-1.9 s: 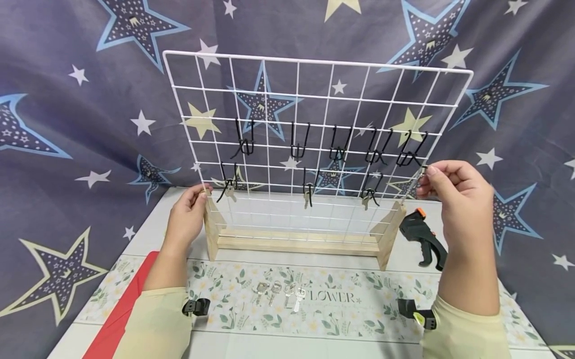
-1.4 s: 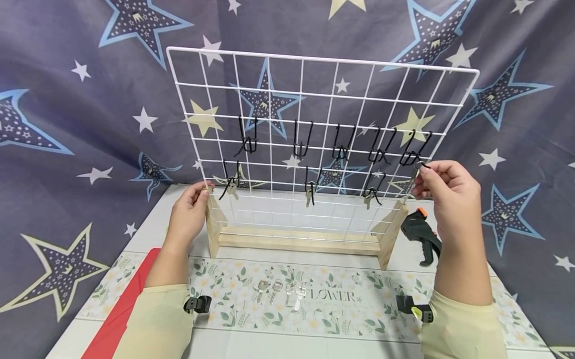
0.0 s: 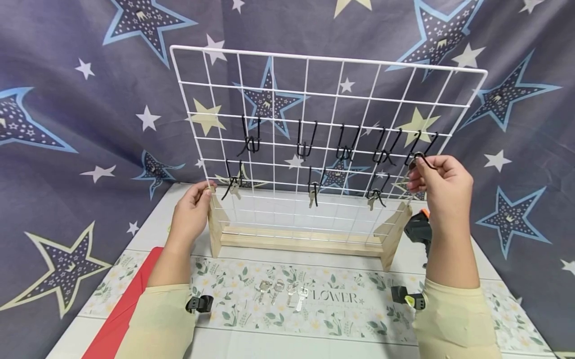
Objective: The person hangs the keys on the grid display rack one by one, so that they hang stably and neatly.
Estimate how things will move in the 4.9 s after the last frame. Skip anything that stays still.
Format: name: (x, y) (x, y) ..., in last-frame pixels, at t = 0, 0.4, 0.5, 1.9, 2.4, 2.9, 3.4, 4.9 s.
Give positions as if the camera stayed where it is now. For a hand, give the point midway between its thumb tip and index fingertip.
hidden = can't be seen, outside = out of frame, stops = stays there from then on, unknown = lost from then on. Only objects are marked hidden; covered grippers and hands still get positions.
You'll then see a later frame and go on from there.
silver key with ring: (300, 297) (300, 297) (300, 297) (300, 297) (300, 299) (301, 294) (306, 293) (326, 252)
right hand: (411, 162) (415, 169) (416, 170) (297, 275) (292, 286) (296, 284) (306, 284) (320, 242)

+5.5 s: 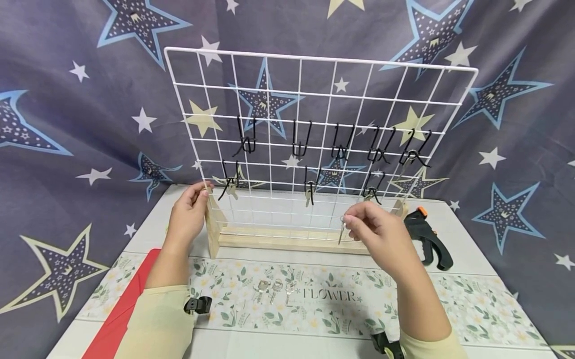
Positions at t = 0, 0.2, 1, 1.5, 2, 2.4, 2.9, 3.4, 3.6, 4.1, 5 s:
silver key with ring: (342, 232) (357, 216) (384, 181) (382, 178) (381, 177) (377, 171) (374, 166) stops
right hand: (341, 218) (357, 204) (388, 172) (384, 166) (382, 167) (378, 164) (375, 161) (373, 159) (373, 160) (379, 177) (301, 244)

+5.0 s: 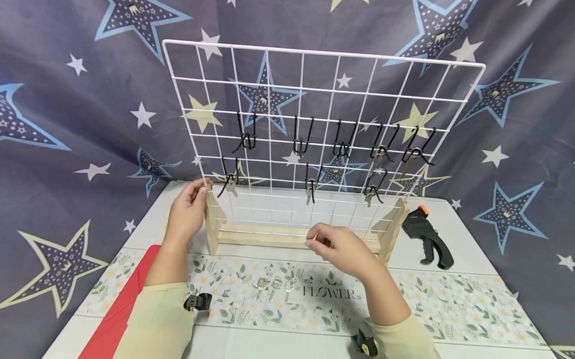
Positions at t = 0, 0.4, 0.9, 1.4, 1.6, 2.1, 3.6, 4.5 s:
silver key with ring: (288, 289) (288, 289) (289, 289) (288, 289) (289, 288) (289, 281) (319, 239) (340, 191)
right hand: (301, 242) (284, 265) (283, 280) (283, 282) (285, 279) (287, 269) (316, 227) (349, 180)

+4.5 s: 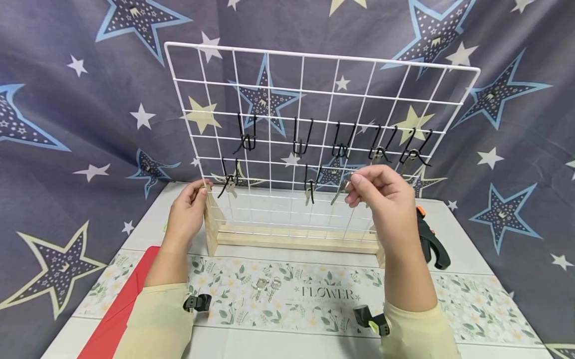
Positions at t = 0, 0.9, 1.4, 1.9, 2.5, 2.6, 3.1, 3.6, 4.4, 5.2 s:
silver key with ring: (340, 191) (341, 177) (339, 173) (339, 166) (337, 162) (337, 162) (337, 161) stops
right hand: (348, 180) (344, 164) (340, 163) (338, 158) (337, 154) (337, 154) (335, 156) (332, 176) (303, 235) (274, 261)

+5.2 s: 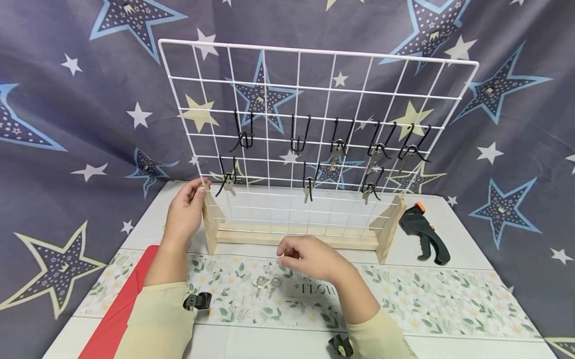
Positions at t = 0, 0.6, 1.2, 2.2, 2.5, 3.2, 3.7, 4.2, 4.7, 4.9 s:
silver key with ring: (274, 286) (274, 286) (273, 287) (273, 287) (274, 283) (285, 266) (288, 255) (294, 245) (301, 221) (305, 210)
right hand: (273, 259) (272, 268) (270, 273) (273, 278) (273, 271) (275, 255) (283, 244) (296, 234) (305, 211) (310, 197)

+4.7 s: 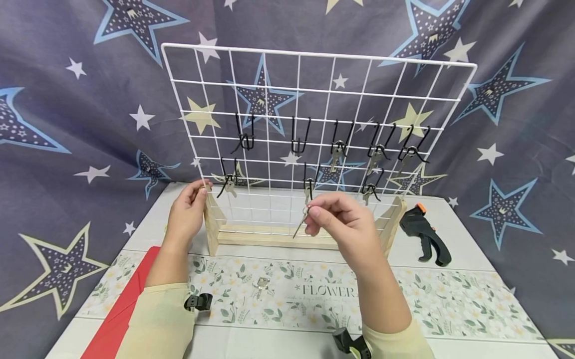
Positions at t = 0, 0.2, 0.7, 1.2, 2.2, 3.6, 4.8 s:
silver key with ring: (301, 221) (305, 210) (299, 185) (294, 172) (297, 160) (296, 154) (296, 154)
right hand: (305, 212) (310, 198) (304, 174) (298, 162) (297, 153) (296, 167) (290, 222)

